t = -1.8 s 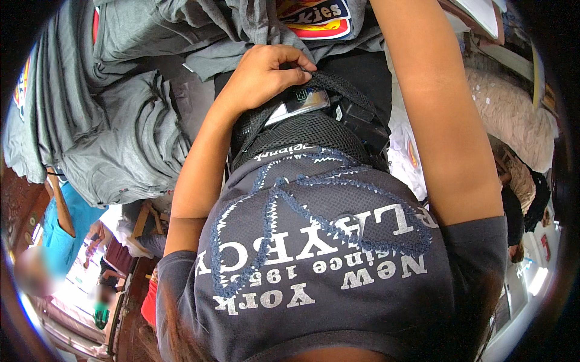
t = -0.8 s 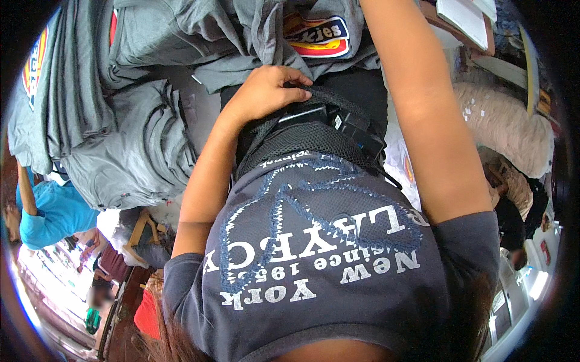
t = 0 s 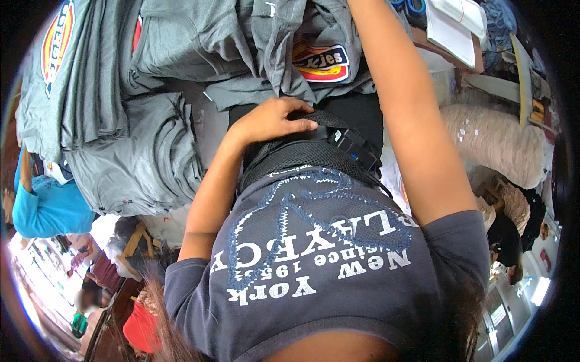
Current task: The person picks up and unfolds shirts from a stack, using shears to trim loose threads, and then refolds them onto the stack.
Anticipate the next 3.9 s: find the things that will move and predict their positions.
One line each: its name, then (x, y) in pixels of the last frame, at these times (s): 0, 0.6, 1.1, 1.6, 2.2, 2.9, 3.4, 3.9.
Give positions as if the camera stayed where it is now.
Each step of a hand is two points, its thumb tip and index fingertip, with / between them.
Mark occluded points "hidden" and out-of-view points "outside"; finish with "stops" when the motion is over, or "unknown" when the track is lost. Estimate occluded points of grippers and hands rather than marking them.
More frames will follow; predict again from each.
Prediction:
grey Dickies tank top: (295, 50) (285, 17) (281, 4) (257, 62) (233, 78) (254, 28) (270, 80) hidden
left hand: (310, 127)/(308, 111) (292, 57)/(261, 37) (306, 75)/(296, 65) (207, 76)/(208, 54) (153, 96)/(147, 71) (192, 81)/(164, 53) unknown
right hand: outside outside outside (310, 128)/(283, 88) unknown

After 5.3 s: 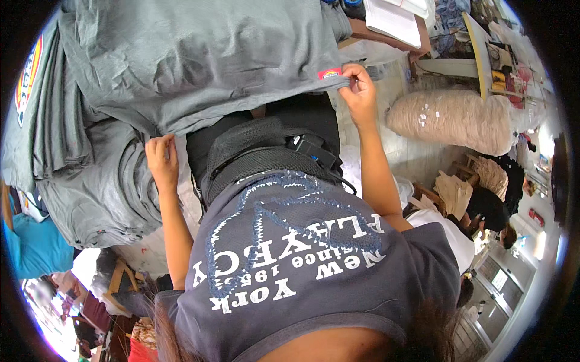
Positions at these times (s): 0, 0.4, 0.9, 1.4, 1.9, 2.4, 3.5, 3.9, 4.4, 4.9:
grey Dickies tank top: (208, 54) (215, 62) (223, 67) (231, 83) (233, 77) (234, 66) (223, 35) (216, 62) (208, 64) (189, 239)
left hand: (173, 141)/(172, 135) (197, 120)/(192, 110) (165, 119)/(164, 115) (117, 180)/(111, 176) (138, 174)/(138, 164) (143, 166)/(142, 157) (129, 40)/(130, 42) (128, 103)/(117, 94) (95, 25)/(114, 13) unknown
right hand: (339, 86)/(344, 75) (342, 84)/(359, 79) (365, 75)/(371, 56) (360, 80)/(368, 73) (350, 92)/(359, 85) (345, 96)/(353, 87) outside (314, 22)/(323, 12) outside unknown

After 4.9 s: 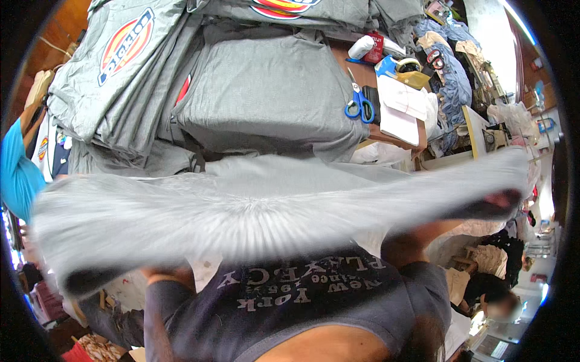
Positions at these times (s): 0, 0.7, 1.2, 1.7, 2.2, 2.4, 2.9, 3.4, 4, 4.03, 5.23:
grey Dickies tank top: (276, 208) (280, 136) (283, 131) (283, 134) (279, 138) (273, 140) (279, 138) (278, 136) (264, 151) (273, 124) (286, 124)
left hand: (43, 184)/(47, 150) (220, 50)/(221, 53) (190, 141)/(192, 135) (216, 167)/(217, 154) (183, 161)/(174, 149) (170, 145)/(168, 145) (182, 136)/(175, 131) (214, 63)/(219, 64) (137, 104)/(139, 86) (144, 93)/(147, 74) (249, 88)/(244, 72)
right hand: (502, 161)/(502, 144) (344, 53)/(339, 53) (384, 127)/(379, 128) (363, 156)/(365, 146) (373, 159)/(381, 152) (371, 159)/(378, 155) (381, 132)/(379, 135) (357, 71)/(347, 70) (490, 123)/(451, 78) (476, 102)/(433, 66) (369, 115)/(378, 110)

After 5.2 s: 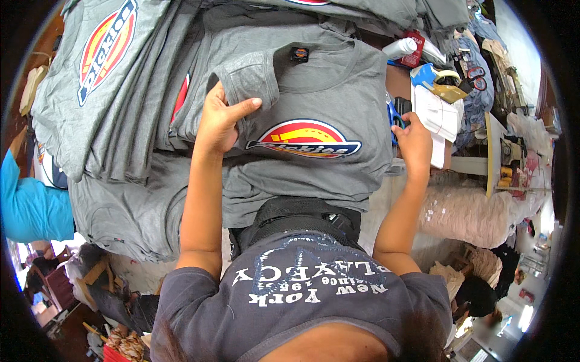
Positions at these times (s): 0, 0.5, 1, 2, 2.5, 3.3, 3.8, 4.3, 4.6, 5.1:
grey Dickies tank top: (304, 136) (300, 137) (299, 134) (299, 135) (298, 137) (280, 119) (303, 124) (299, 131) (298, 129) (288, 146)
left hand: (261, 100)/(254, 75) (226, 47)/(229, 40) (213, 36)/(224, 33) (222, 18)/(210, 19) (229, 26)/(221, 21) (357, 160)/(360, 115) (317, 119)/(320, 95) (208, 156)/(192, 144) (208, 153)/(207, 150) (169, 156)/(166, 161)
right hand: (397, 127)/(407, 121) (389, 101)/(395, 97) (357, 37)/(362, 34) (360, 25)/(368, 26) (356, 31)/(365, 31) (340, 32)/(343, 30) (349, 40)/(361, 35) (385, 167)/(387, 155) (381, 160)/(389, 155) (393, 176)/(403, 167)

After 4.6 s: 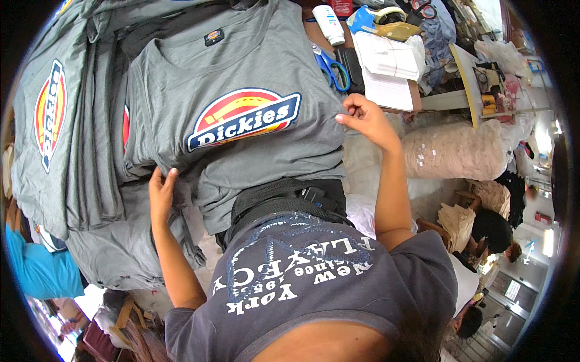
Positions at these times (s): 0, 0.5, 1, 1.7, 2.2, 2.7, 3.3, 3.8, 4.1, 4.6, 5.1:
grey Dickies tank top: (245, 118) (238, 138) (240, 132) (238, 122) (222, 105) (217, 111) (226, 119) (232, 129) (240, 121) (236, 126) (244, 126)
left hand: (171, 171)/(170, 167) (137, 186)/(136, 191) (141, 79)/(136, 71) (124, 33)/(125, 37) (74, 10)/(81, 6) unknown
right hand: (340, 121)/(348, 113) (359, 134)/(367, 122) (294, 31)/(299, 17) outside outside unknown

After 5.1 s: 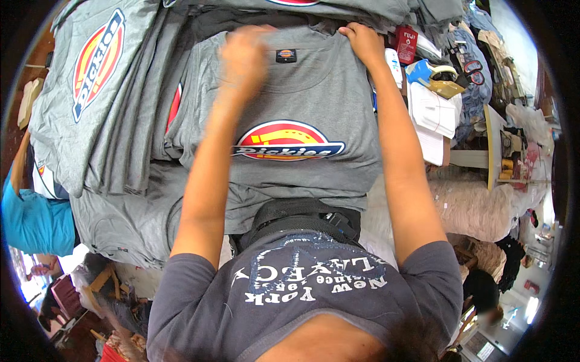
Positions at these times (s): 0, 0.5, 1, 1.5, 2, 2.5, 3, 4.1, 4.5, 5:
grey Dickies tank top: (285, 138) (287, 141) (287, 137) (286, 138) (278, 135) (278, 134) (283, 130) (279, 132) (275, 134) (284, 155)
left hand: (274, 53)/(278, 35) (220, 27)/(210, 28) (204, 17)/(195, 18) (213, 25)/(202, 25) (344, 117)/(343, 88) (342, 117)/(345, 91) (208, 9)/(202, 9) (177, 141)/(170, 131) (191, 158)/(180, 148) (178, 186)/(172, 165)
right hand: (341, 32)/(349, 33) (335, 31)/(342, 28) (349, 16)/(355, 16) (346, 21)/(351, 19) (338, 27)/(343, 26) (344, 29)/(355, 31) (366, 19)/(364, 18) (397, 142)/(396, 134) (377, 161)/(379, 157) (391, 173)/(394, 173)

